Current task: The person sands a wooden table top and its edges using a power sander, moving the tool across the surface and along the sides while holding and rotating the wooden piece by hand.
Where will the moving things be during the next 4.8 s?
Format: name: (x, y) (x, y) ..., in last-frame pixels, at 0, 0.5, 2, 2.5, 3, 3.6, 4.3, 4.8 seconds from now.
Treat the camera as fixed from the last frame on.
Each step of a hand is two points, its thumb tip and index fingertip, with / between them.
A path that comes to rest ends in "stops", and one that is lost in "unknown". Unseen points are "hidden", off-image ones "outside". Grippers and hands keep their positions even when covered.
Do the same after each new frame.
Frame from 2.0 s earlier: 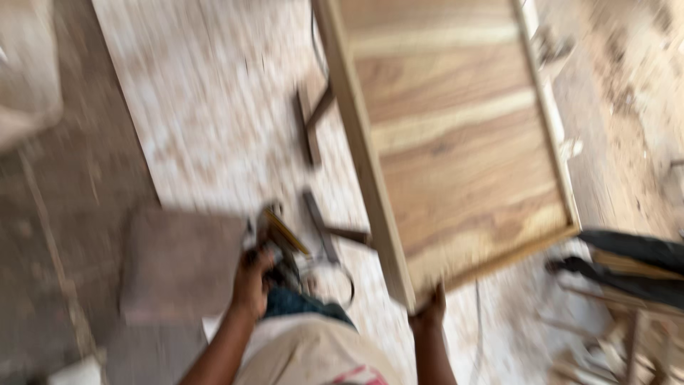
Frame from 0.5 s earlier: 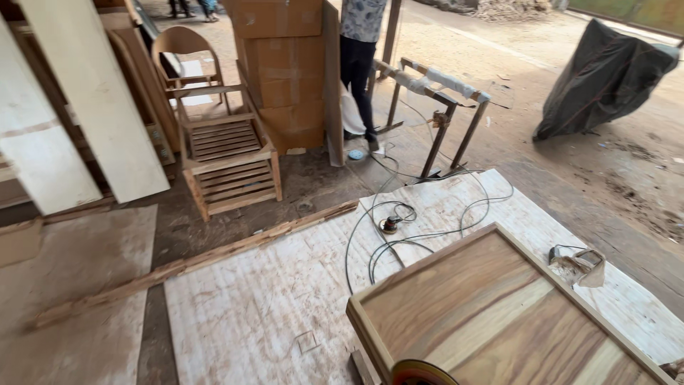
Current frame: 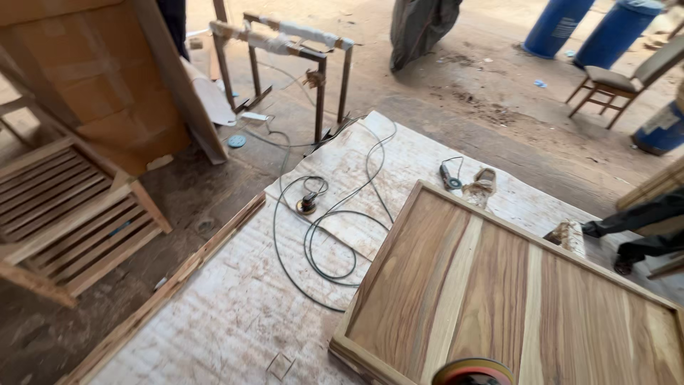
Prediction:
power sander with yellow and orange disc: hidden hidden outside (353, 330) (369, 330) (419, 368) (387, 328) (426, 372)
left hand: (392, 374)/(382, 351) (340, 315)/(336, 319) (345, 317)/(343, 313) (348, 346)/(363, 350) (374, 338)/(371, 345) (428, 360)/(426, 374) (387, 314)/(386, 326) (437, 370)/(443, 375)

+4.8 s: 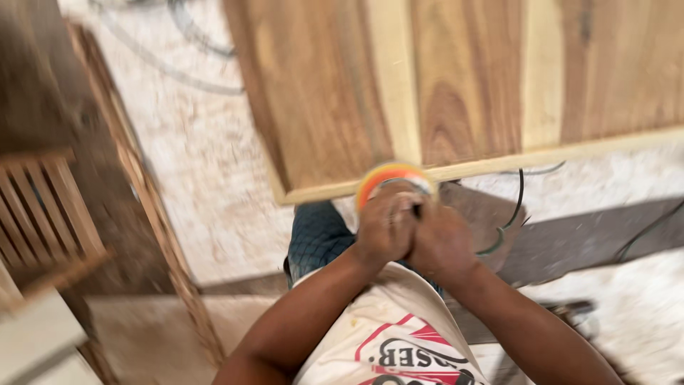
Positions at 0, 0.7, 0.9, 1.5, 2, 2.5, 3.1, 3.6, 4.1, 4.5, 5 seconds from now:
power sander with yellow and orange disc: (397, 195) (316, 205) (314, 202) (457, 163) (494, 169) (364, 197) (333, 192) (456, 163) (598, 144) (622, 150) (478, 178)
left hand: (405, 201)/(416, 198) (320, 203)/(326, 194) (322, 199)/(330, 193) (488, 157)/(490, 150) (526, 168)/(530, 162) (372, 195)/(377, 189) (330, 182)/(344, 180) (456, 167)/(468, 163) (633, 141)/(633, 129) (677, 152)/(677, 141) (502, 182)/(508, 173)
right hand: (399, 233)/(405, 213) (344, 227)/(341, 201) (341, 223)/(336, 199) (483, 185)/(486, 157) (520, 193)/(523, 168) (396, 218)/(384, 183) (356, 203)/(342, 174) (471, 185)/(459, 163) (622, 167)/(615, 140) (641, 184)/(652, 153) (504, 202)/(499, 173)

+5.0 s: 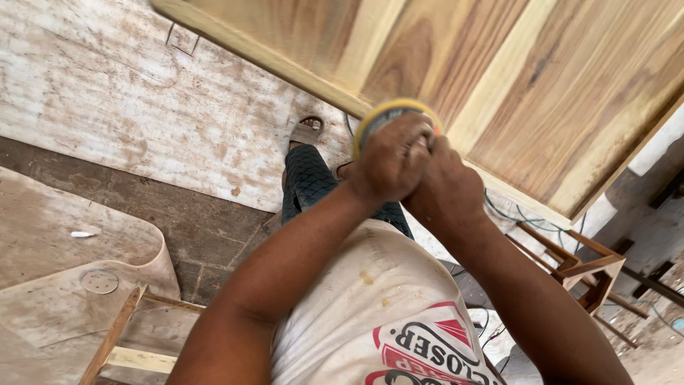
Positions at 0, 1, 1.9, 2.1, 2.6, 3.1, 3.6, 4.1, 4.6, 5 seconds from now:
power sander with yellow and orange disc: (399, 133) (455, 166) (514, 208) (448, 169) (176, 13) (371, 130) (545, 234) (507, 278) (545, 214) (524, 229)
left hand: (421, 142)/(429, 138) (452, 166)/(454, 170) (545, 217)/(547, 214) (464, 169)/(471, 168) (162, 41)/(183, 45) (340, 136)/(347, 139) (561, 257)/(572, 250) (423, 167)/(436, 146) (400, 35)/(403, 17) (453, 30)/outside
right hand: (403, 171)/(415, 142) (432, 191)/(441, 167) (511, 232)/(523, 217) (441, 197)/(450, 179) (146, 36)/(127, 3) (348, 159)/(354, 142) (515, 250)/(533, 241) (488, 276)/(522, 289) (539, 214)/(571, 220) (517, 227)/(530, 246)

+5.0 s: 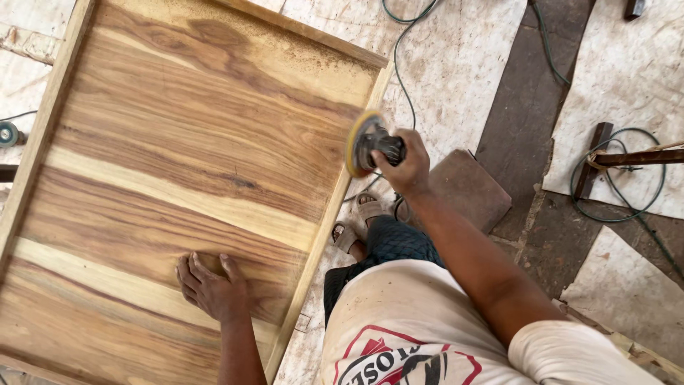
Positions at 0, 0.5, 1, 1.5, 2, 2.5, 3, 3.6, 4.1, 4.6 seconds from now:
power sander with yellow and orange disc: (375, 145) (376, 140) (371, 97) (379, 82) (376, 112) (374, 141) (373, 162) (373, 183) (368, 190) (364, 203)
left hand: (225, 258)/(192, 255) (230, 256)/(197, 255) (297, 198)/(276, 183) (301, 195)/(279, 180) (293, 200)/(275, 185) (287, 206)/(278, 195) (271, 211)/(270, 201) (260, 220)/(270, 210) (253, 211)/(254, 191) (282, 214)/(275, 184)
right hand: (375, 151)/(393, 135) (369, 150)/(387, 128) (369, 113)/(383, 78) (381, 97)/(399, 68) (371, 120)/(392, 105) (376, 138)/(390, 137) (372, 155)/(384, 155) (372, 177)/(383, 175) (367, 186)/(377, 182) (361, 199)/(376, 192)

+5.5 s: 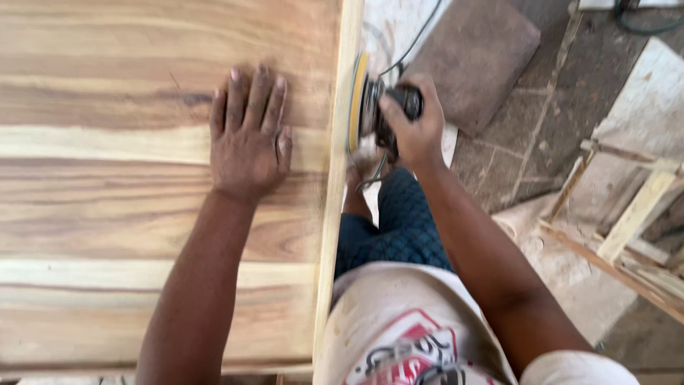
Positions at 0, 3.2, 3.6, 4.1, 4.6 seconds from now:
power sander with yellow and orange disc: (382, 105) (334, 283) (332, 275) (337, 297) (330, 321)
right hand: (381, 102)/(398, 88) (332, 297)/(350, 286) (332, 298)/(350, 286) (338, 316)/(354, 302) (329, 332)/(343, 321)

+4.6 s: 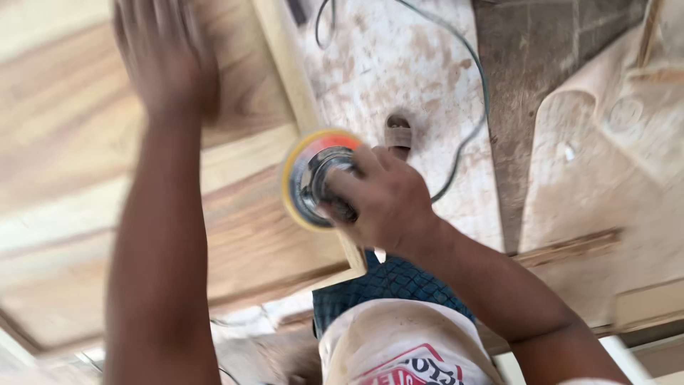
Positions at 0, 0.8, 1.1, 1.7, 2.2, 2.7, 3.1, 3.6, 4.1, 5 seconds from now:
power sander with yellow and orange disc: (329, 183) (358, 193) (362, 207) (377, 235) (378, 273) (364, 253) (426, 308) (506, 284) (527, 249) (302, 82)
right hand: (336, 200)/(345, 176) (351, 201)/(367, 179) (355, 212)/(374, 189) (372, 234)/(386, 218) (372, 276)/(392, 261) (372, 252)/(387, 244) (431, 308)/(445, 304) (524, 295)/(530, 283) (524, 251)/(542, 233) (286, 94)/(274, 32)

